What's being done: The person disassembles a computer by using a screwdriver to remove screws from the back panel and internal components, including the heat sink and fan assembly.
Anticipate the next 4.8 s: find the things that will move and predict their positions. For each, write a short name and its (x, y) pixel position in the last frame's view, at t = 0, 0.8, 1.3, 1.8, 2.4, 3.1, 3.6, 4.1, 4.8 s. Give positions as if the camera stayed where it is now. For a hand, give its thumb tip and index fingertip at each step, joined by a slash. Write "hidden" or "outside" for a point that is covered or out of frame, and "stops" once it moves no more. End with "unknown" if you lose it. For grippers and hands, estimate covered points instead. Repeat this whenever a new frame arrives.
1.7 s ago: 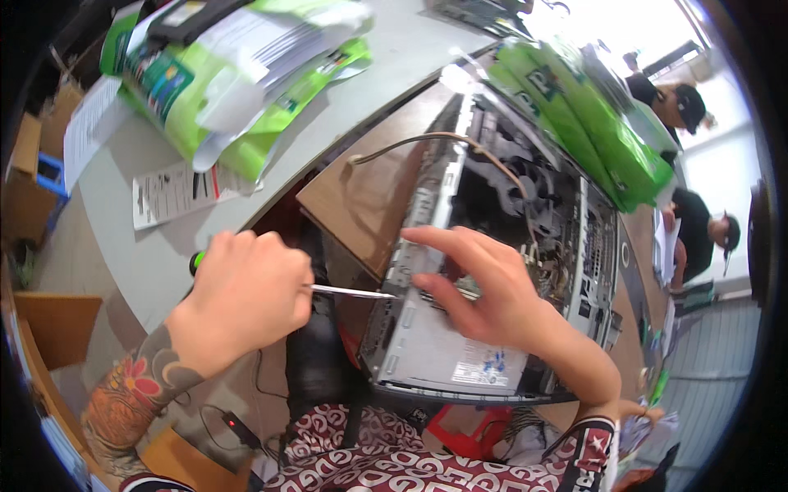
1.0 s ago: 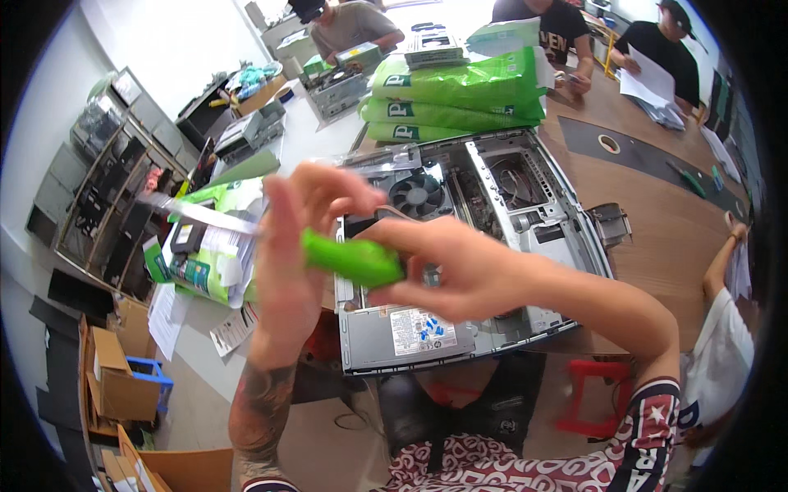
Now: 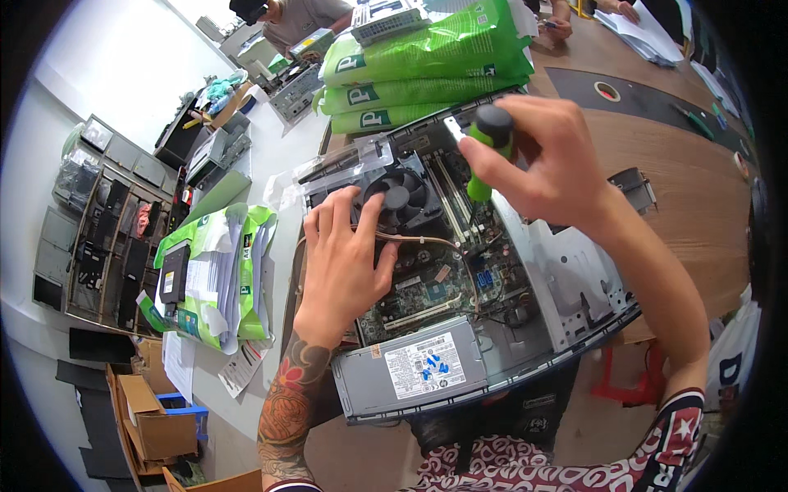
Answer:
green-handled screwdriver: (480, 184) (425, 215) (423, 221) (431, 221) (451, 209) (434, 216) (421, 218) (411, 215) (457, 179)
left hand: (389, 242)/(381, 205) (347, 292)/(358, 280) (349, 296)/(361, 282) (348, 297)/(360, 283) (348, 297)/(358, 283) (348, 296)/(358, 284) (348, 294)/(360, 284) (347, 296)/(361, 285) (369, 282)/(398, 261)
right hand: (464, 148)/(497, 147) (431, 200)/(442, 182) (425, 193)/(452, 177) (435, 186)/(453, 170) (450, 150)/(467, 152) (433, 172)/(455, 169) (422, 184)/(441, 181) (416, 189)/(432, 180) (424, 188)/(462, 162)

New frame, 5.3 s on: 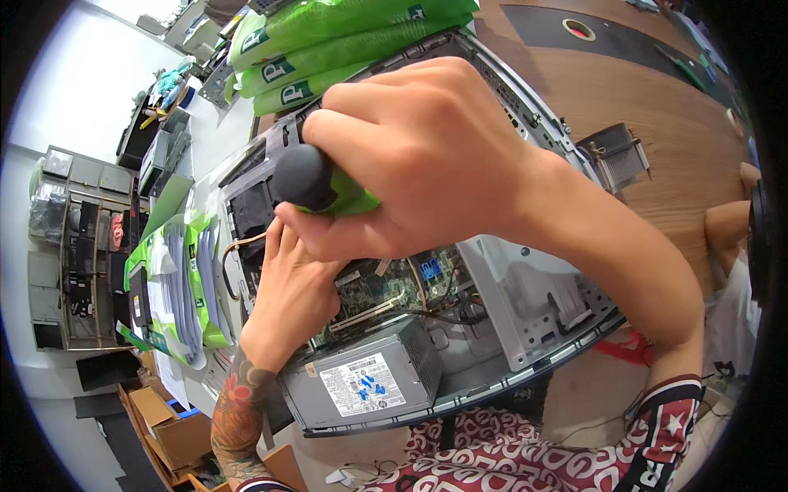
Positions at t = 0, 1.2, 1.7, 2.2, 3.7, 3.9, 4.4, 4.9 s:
green-handled screwdriver: (345, 197) (263, 183) (288, 118) (653, 34) (598, 102) (583, 97) (634, 97) (646, 101)
CPU heat sink with white-bladed fan: (613, 157) (613, 157) (613, 157) (613, 157) (613, 157) (613, 157) (612, 152) (633, 161)
left hand: (322, 283)/(358, 243) (318, 266)/(329, 251) (328, 258)/(339, 246) (241, 309)/(234, 278) (343, 281)/(340, 211) (540, 206)/(559, 154) (578, 176)/(584, 124) (570, 182)/(591, 147)
right hand: (310, 205)/(359, 157) (289, 206)/(330, 154) (275, 144)/(332, 95) unknown

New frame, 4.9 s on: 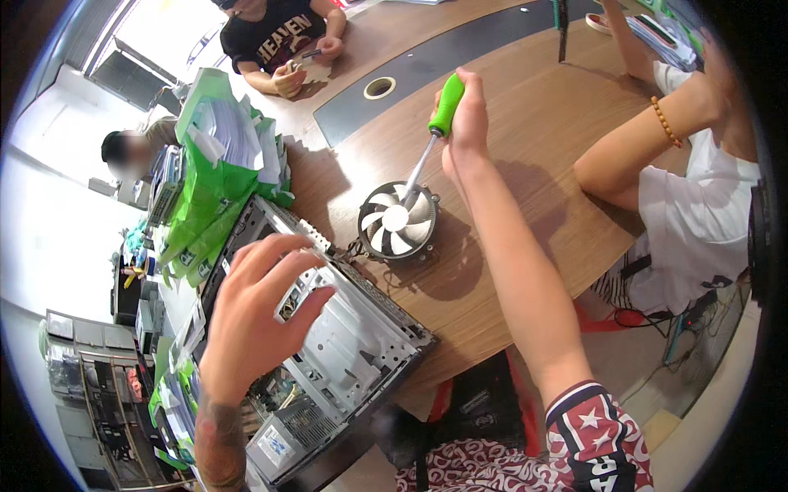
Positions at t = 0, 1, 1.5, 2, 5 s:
green-handled screwdriver: (440, 124) (412, 156) (474, 159) (421, 184) (429, 186)
left hand: (321, 294)/(316, 266) (273, 370)/(265, 361) (273, 367)/(266, 360) (267, 381)/(260, 368) outside
right hand: (462, 69)/(449, 88) (427, 59)/(436, 96) (440, 124)/(463, 132) (401, 159)/(436, 145) unknown

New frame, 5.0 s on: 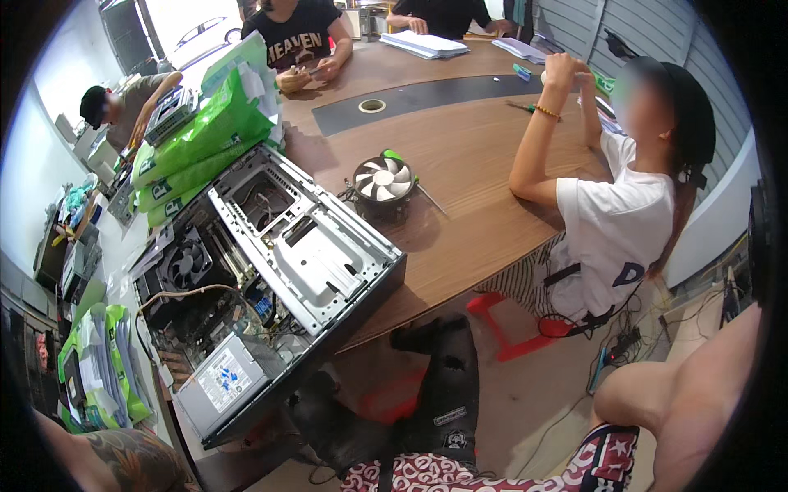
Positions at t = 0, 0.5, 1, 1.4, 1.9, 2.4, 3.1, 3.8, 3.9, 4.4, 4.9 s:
right hand: (672, 394)/(697, 359) (678, 376)/(697, 335) (601, 307)/(605, 287) (511, 274)/(516, 262) (531, 243)/(543, 235) (562, 289)/(557, 300) (569, 301)/(566, 302) (566, 276)/(572, 284) (564, 272)/(569, 280) (558, 263)/(563, 269) (553, 258)/(557, 262)

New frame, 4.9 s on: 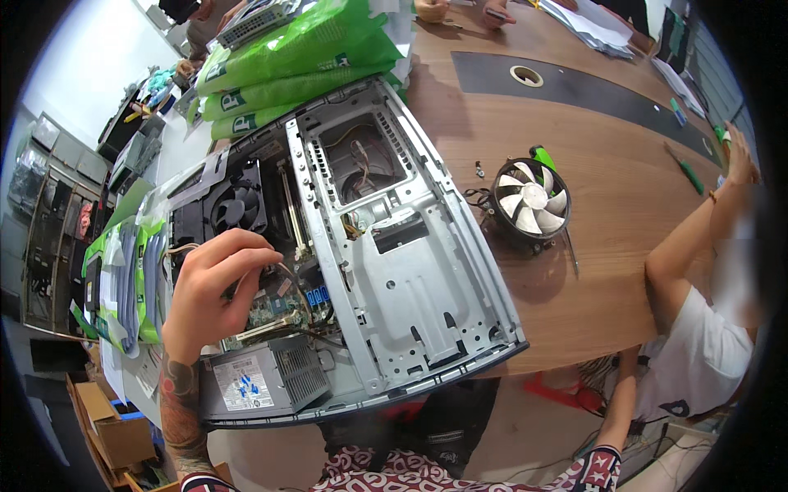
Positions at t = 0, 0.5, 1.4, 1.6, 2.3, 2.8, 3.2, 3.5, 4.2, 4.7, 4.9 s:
green-handled screwdriver: (548, 166) (548, 166) (548, 166) (548, 166) (548, 166) (545, 189) (568, 181) (608, 185) (613, 203) (587, 222) (582, 219)
left hand: (254, 270)/(273, 260) (258, 268)/(274, 259) (359, 286)/(377, 269) (356, 281)/(372, 266) (345, 304)/(364, 297) (368, 298)/(384, 285) (368, 297)/(382, 286) (375, 295)/(387, 287) (377, 296)/(389, 288) (371, 293)/(384, 285) (369, 290)/(383, 282)
right hand: (623, 328)/(623, 333) (622, 320)/(622, 324) (632, 344)/(633, 343) (593, 360)/(600, 360) (535, 161)/(542, 165) (520, 170)/(530, 167) (549, 153)/(552, 163) (624, 157)/(610, 162) (616, 148)/(597, 168) (548, 188)/(551, 195) (547, 194)/(544, 192)

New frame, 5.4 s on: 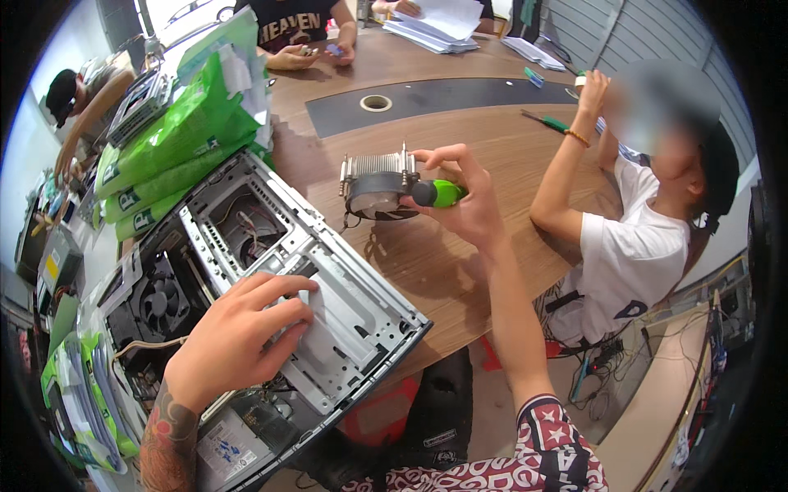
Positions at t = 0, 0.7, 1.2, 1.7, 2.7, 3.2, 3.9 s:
green-handled screwdriver: (452, 193) (462, 202) (492, 236) (510, 253) (465, 149) (455, 150) (491, 162)
CPU heat sink with white-bladed fan: (379, 186) (397, 214) (425, 237) (439, 242) stops
left hand: (300, 332)/(305, 322) (300, 337)/(307, 326) (280, 345)/(298, 328) (275, 342)/(292, 326) (406, 390)/(402, 356) (362, 324)/(356, 293) (377, 318)/(383, 313)
right hand: (410, 201)/(433, 165) (435, 224)/(412, 165) (461, 242)/(431, 212) (478, 254)/(459, 242) (469, 125)/(450, 152) (449, 106)/(428, 140) (478, 113)/(471, 142)

